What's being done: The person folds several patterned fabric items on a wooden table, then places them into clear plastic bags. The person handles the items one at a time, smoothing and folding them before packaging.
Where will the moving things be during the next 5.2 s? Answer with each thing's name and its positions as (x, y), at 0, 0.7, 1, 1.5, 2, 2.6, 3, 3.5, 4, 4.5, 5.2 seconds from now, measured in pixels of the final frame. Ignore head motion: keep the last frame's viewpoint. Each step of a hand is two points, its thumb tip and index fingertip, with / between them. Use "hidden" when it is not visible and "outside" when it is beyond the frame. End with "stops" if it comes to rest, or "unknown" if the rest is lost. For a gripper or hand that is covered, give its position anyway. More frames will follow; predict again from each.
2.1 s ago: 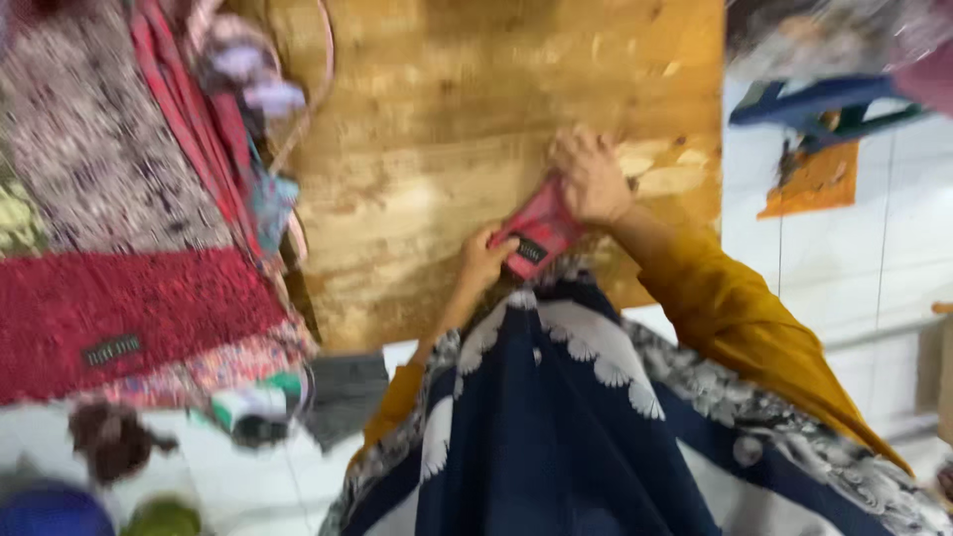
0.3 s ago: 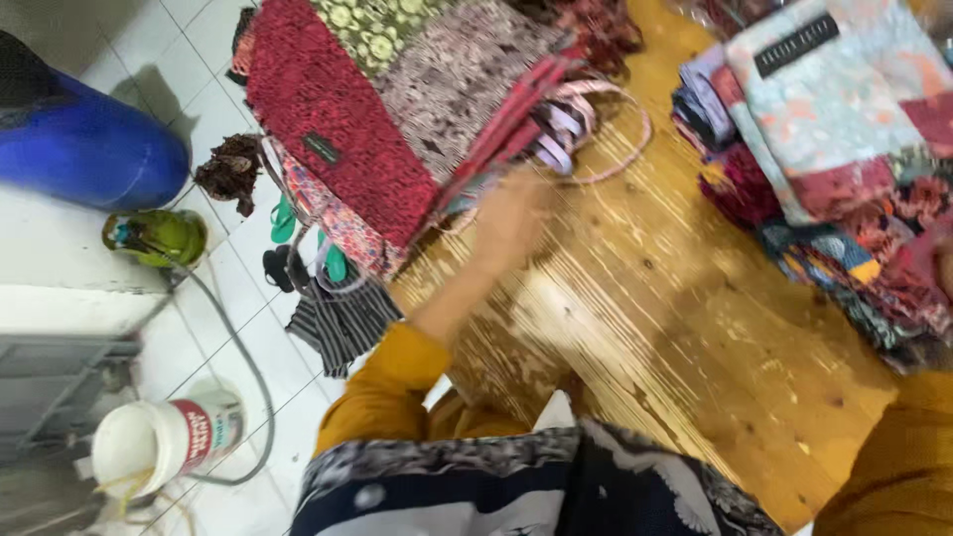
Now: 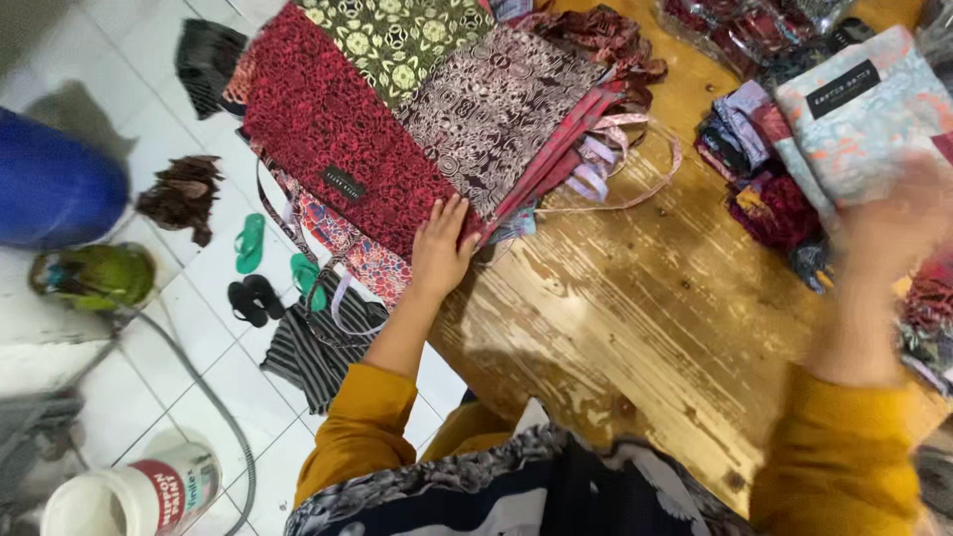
red, green and mauve patchwork tote bag: (405, 119) (404, 103) (410, 113) (368, 163) (636, 171) (628, 391) (635, 400) (656, 398) (656, 405) (649, 390) (637, 366)
left hand: (475, 243)/(464, 203) (455, 217)/(459, 200) (411, 140)/(414, 129) (322, 70)/(286, 47) (400, 78)/(403, 32) (460, 350)/(448, 327) (570, 288)/(560, 267) (641, 185)/(641, 160) (552, 284)/(586, 277) (597, 261)/(597, 223) (479, 357)/(514, 367)

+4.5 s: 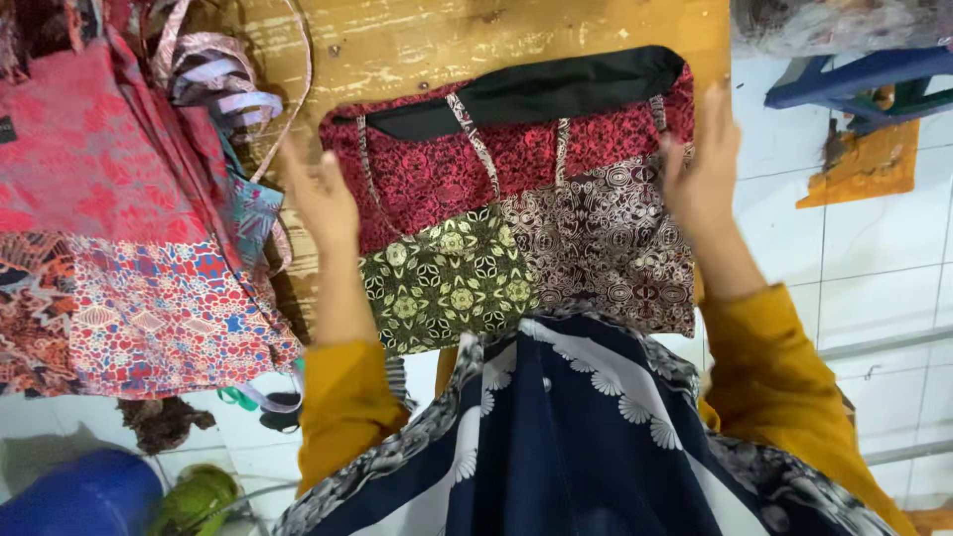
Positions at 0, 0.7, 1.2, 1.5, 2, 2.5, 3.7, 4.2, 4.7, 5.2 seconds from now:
red, green and mauve patchwork tote bag: (514, 201) (501, 188) (522, 157) (523, 135) (527, 138) (516, 180) (435, 177) (447, 176) (439, 188) (436, 189)
left hand: (360, 164)/(323, 137) (394, 315)/(426, 292) (381, 191)/(385, 180) (383, 133)/(381, 135) (401, 125)/(389, 125) (402, 250)/(397, 247) (460, 307)/(436, 305) (460, 305)/(437, 304) (459, 310)/(459, 293) (455, 278)/(446, 274)
right hand: (652, 153)/(676, 109) (665, 286)/(636, 270) (677, 116)/(672, 113) (661, 55)/(670, 61) (669, 37)/(678, 31) (585, 4)/outside (473, 249)/(439, 225) (558, 303)/(523, 283) (519, 235)/(531, 248) (528, 287)/(502, 256)

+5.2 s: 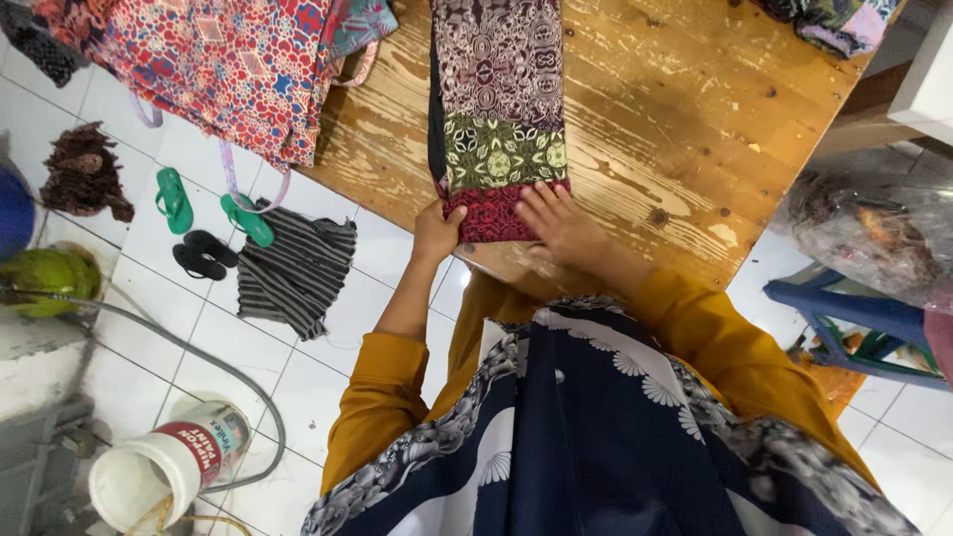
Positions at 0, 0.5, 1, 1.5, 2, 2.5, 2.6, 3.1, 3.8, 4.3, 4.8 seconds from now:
red, green and mauve patchwork tote bag: (500, 119) (488, 91) (507, 122) (512, 113) (514, 150) (517, 160) (518, 162) (516, 169) (523, 177) stops
left hand: (465, 206)/(457, 201) (464, 204)/(458, 187) (479, 198)/(455, 183) (477, 198)/(524, 121) (481, 214)/(524, 135) (482, 207)/(465, 148) (483, 200)/(467, 133) (471, 202)/(472, 129) (484, 208)/(490, 114) (491, 201)/(480, 115) (477, 173)/(481, 140)
right hand: (527, 247)/(520, 208) (532, 177)/(533, 165) (571, 180)/(572, 156) (558, 111)/(537, 84) (537, 67)/(507, 58) (554, 136)/(530, 118) (558, 146)/(535, 124) (555, 152)/(545, 136) (530, 126)/(535, 102) (524, 163)/(524, 127) (565, 137)/(556, 125)

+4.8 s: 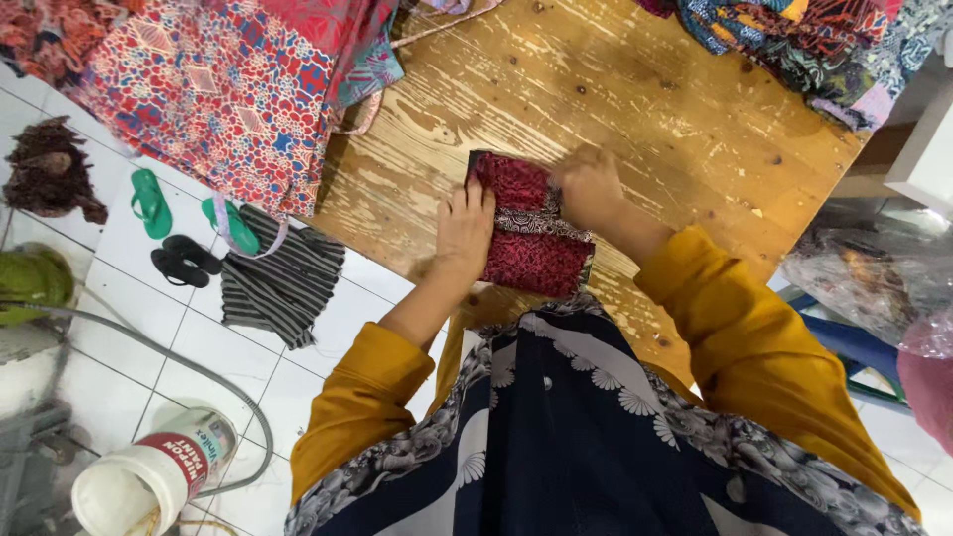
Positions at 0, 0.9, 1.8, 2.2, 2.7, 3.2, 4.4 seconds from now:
red, green and mauve patchwork tote bag: (529, 223) (524, 267) (520, 264) (519, 267) (519, 269) (515, 261) (521, 251)
left hand: (481, 220)/(486, 188) (489, 260)/(484, 236) (461, 229)/(462, 227) (482, 209)/(474, 206) (436, 219)/(436, 227) (470, 263)/(470, 259) (480, 256)/(470, 231)
right hand: (571, 194)/(562, 179) (529, 333)/(522, 303) (540, 328)/(522, 302) (540, 328)/(524, 302) (540, 329)/(523, 301) (542, 328)/(547, 294) (570, 279)/(583, 248)

